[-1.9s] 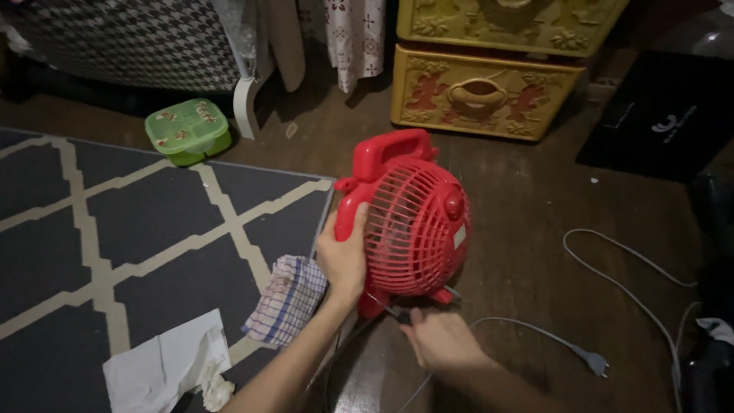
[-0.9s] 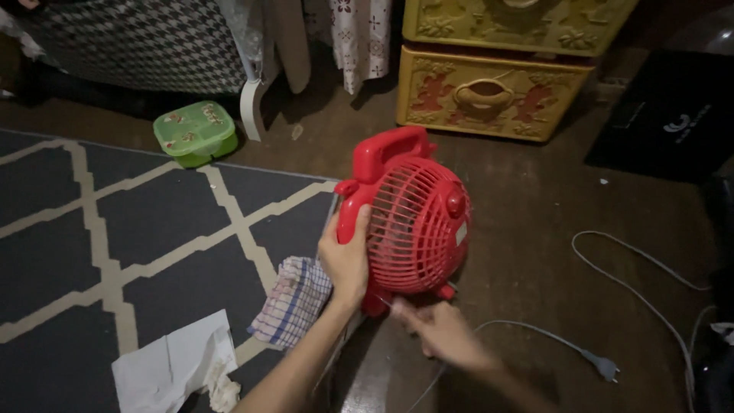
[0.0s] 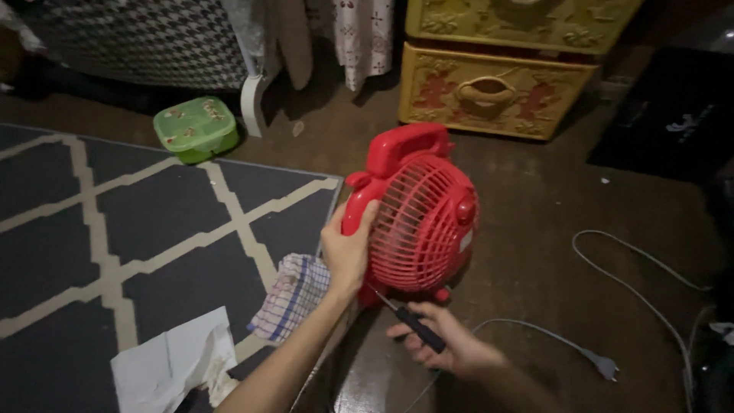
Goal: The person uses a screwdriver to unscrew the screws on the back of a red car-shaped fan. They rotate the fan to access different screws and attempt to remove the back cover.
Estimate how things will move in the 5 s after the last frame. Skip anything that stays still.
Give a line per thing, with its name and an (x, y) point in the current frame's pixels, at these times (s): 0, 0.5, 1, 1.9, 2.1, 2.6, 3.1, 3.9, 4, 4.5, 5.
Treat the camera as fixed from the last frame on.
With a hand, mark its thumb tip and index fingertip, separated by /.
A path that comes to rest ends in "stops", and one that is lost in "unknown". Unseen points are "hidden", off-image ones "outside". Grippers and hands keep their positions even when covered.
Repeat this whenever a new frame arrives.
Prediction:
red plastic fan: (413, 218) (406, 218) (409, 215) (390, 214) (389, 216) (402, 217) (420, 229) (432, 240) (430, 241) (428, 249) (425, 254)
black-handled screwdriver: (408, 319) (399, 309) (410, 316) (402, 302) (399, 305) (436, 321) (443, 190) (448, 266) (446, 272) (514, 251) (489, 276)
left hand: (373, 204)/(367, 200) (362, 209)/(362, 204) (371, 204)/(368, 199) (326, 204)/(345, 207) (317, 204)/(341, 204) (338, 207)/(356, 206) (389, 243)/(391, 235) (376, 282)/(378, 258) (374, 286)/(376, 260) (359, 259)/(384, 228) (441, 231)/(434, 184)
right hand: (405, 316)/(401, 333) (401, 322)/(413, 320) (414, 308)/(406, 328) (410, 308)/(416, 310) (408, 318)/(413, 308) (445, 334)/(449, 310) (407, 253)/(448, 185) (422, 292)/(458, 266) (423, 296)/(457, 271) (493, 261)/(483, 247) (500, 238)/(466, 233)

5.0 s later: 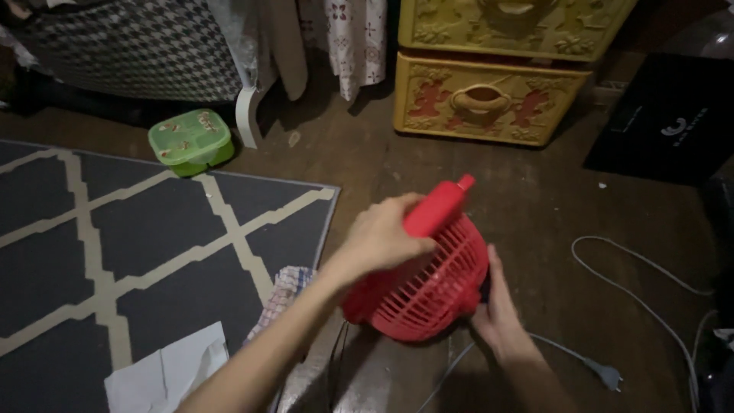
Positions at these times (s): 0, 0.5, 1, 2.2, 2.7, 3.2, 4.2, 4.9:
red plastic fan: (419, 266) (366, 259) (377, 292) (369, 294) (375, 297) (372, 295) (402, 292) (387, 301)
black-handled screwdriver: (485, 287) (503, 219) (396, 232) (406, 240) (390, 239) (382, 232) (424, 219) (493, 215)
left hand: (433, 245)/(426, 196) (300, 252)/(312, 199) (311, 287)/(331, 256) (296, 295)/(313, 278) (305, 293)/(317, 278) (306, 291)/(323, 271) (343, 279)/(358, 247) (303, 300)/(323, 282)
right hand: (495, 248)/(461, 242) (503, 235)/(486, 245) (399, 242)/(403, 227) (402, 248)/(408, 231) (385, 245)/(395, 235) (381, 241)/(390, 229) (426, 231)/(424, 210) (515, 214)/(517, 199)

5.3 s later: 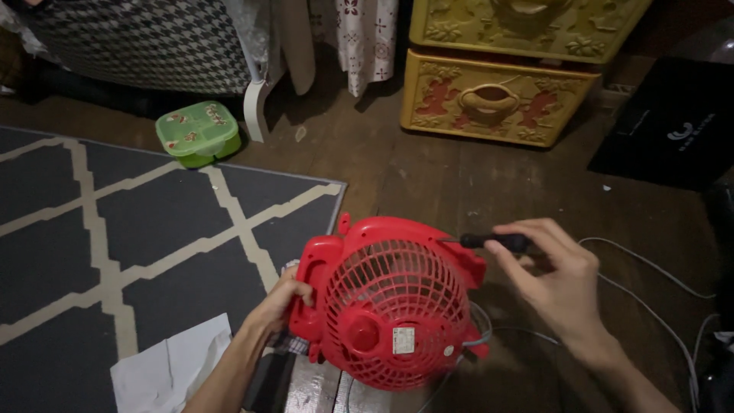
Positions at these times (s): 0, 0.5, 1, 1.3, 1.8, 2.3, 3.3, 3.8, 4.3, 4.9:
red plastic fan: (388, 302) (386, 301) (409, 297) (432, 301) (431, 308) (422, 304) (423, 303) (421, 300) (416, 293) (408, 294)
black-handled screwdriver: (482, 241) (458, 240) (496, 242) (509, 246) (518, 262) (488, 247) (487, 247) (490, 243) (493, 240) (482, 239)
left hand: (304, 300)/(324, 280) (307, 302)/(326, 276) (348, 293)/(364, 258) (384, 296)/(398, 262) (388, 302)/(402, 266) (382, 294)/(393, 266) (383, 288)/(392, 266) (378, 284)/(386, 265) (368, 271)/(376, 259) (362, 262)/(367, 255)
right hand: (493, 248)/(497, 227) (466, 253)/(469, 229) (500, 231)/(510, 267) (517, 244)/(510, 251) (519, 254)/(521, 282) (494, 248)/(514, 250) (488, 249)/(501, 248) (500, 230)/(517, 249) (503, 229)/(519, 265) (490, 227)/(506, 254)

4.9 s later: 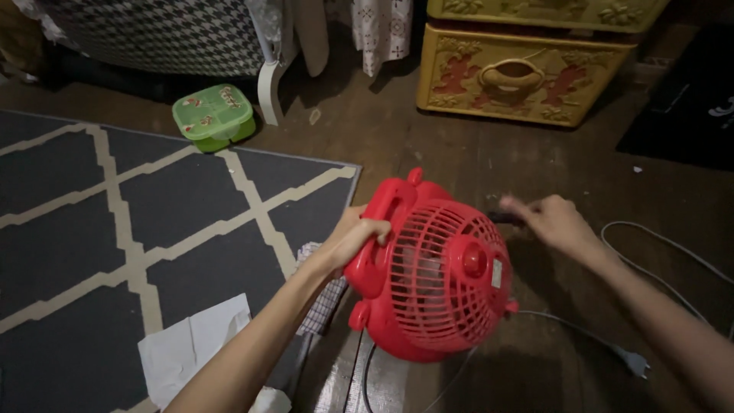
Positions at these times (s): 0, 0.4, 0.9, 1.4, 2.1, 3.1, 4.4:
red plastic fan: (428, 270) (426, 275) (428, 276) (415, 279) (414, 278) (404, 281) (386, 289)
black-handled screwdriver: (502, 217) (489, 219) (495, 218) (491, 219) (496, 220) (481, 217) (496, 240)
left hand: (381, 237)/(387, 230) (376, 241)/(381, 236) (376, 245)/(383, 235) (351, 261)/(361, 249) (346, 263)/(356, 252) (334, 269)/(349, 249) (316, 279)/(326, 249)
right hand: (512, 204)/(528, 232) (494, 218)/(516, 214) (506, 207)/(522, 193) (494, 205)/(530, 240) (492, 223)/(513, 222) (484, 216)/(489, 196) (470, 239)/(466, 233)

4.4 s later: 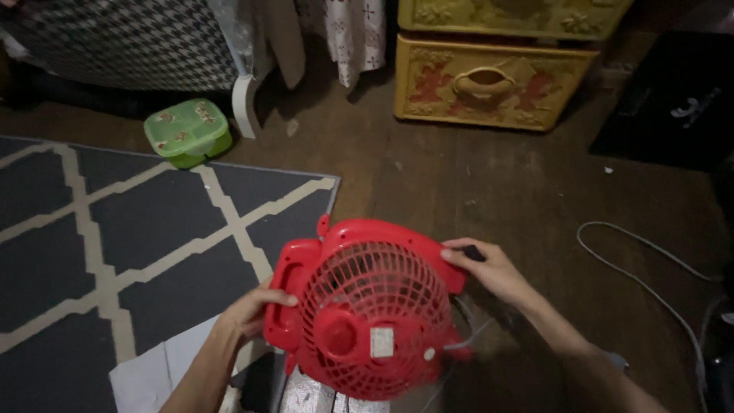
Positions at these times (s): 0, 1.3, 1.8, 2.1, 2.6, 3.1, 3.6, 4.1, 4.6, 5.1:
red plastic fan: (365, 307) (375, 311) (375, 312) (375, 314) (376, 314) (370, 317) (382, 307) (405, 304) (400, 283) (398, 281)
black-handled screwdriver: (473, 254) (498, 267) (482, 252) (472, 252) (469, 262) (449, 285) (457, 247) (512, 255) (487, 227) (483, 225)
left hand: (292, 301)/(304, 268) (312, 262)/(321, 264) (311, 263)/(319, 262) (310, 263)/(319, 260) (312, 264)/(321, 264) (302, 271)/(313, 272) (318, 269)/(320, 260) (367, 299)/(359, 250) (365, 284)/(365, 244) (364, 279)/(359, 240)
right hand: (447, 254)/(443, 247) (478, 258)/(469, 261) (486, 241)/(474, 243) (470, 244)/(465, 241) (458, 264)/(455, 252) (438, 288)/(439, 274) (461, 256)/(448, 237) (521, 240)/(504, 268) (488, 239)/(499, 224) (493, 219)/(502, 206)

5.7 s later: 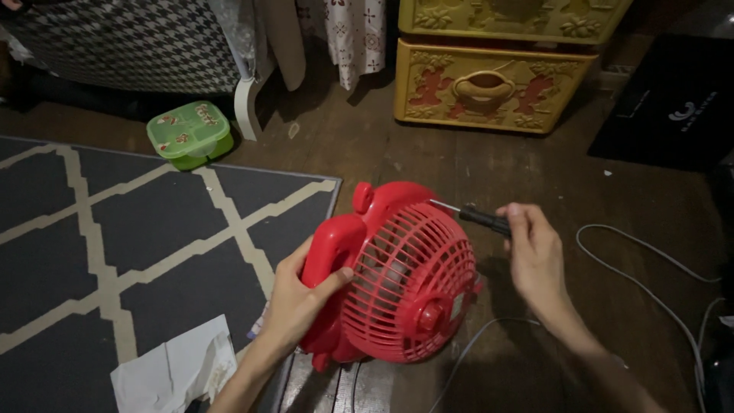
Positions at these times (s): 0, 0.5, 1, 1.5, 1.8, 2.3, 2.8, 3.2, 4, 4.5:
red plastic fan: (390, 273) (388, 272) (386, 270) (383, 274) (356, 280) (345, 280) (368, 302) (373, 294) (386, 285) (383, 282)
black-handled screwdriver: (475, 216) (472, 210) (469, 206) (465, 216) (496, 236) (463, 245) (474, 261) (470, 250) (475, 239) (471, 237)
left hand: (351, 272)/(345, 234) (347, 269)/(340, 231) (342, 270)/(338, 238) (336, 274)/(332, 239) (289, 278)/(293, 261) (271, 272)/(279, 275) (293, 326)/(299, 302) (302, 316)/(310, 305) (321, 299)/(326, 284) (319, 299)/(326, 284)
right hand: (513, 211)/(503, 215) (507, 205)/(496, 209) (498, 202)/(495, 203) (469, 219)/(481, 194) (497, 241)/(500, 231) (461, 245)/(465, 235) (476, 257)/(467, 271) (477, 251)/(483, 264) (478, 229)/(495, 244) (482, 224)/(491, 246)

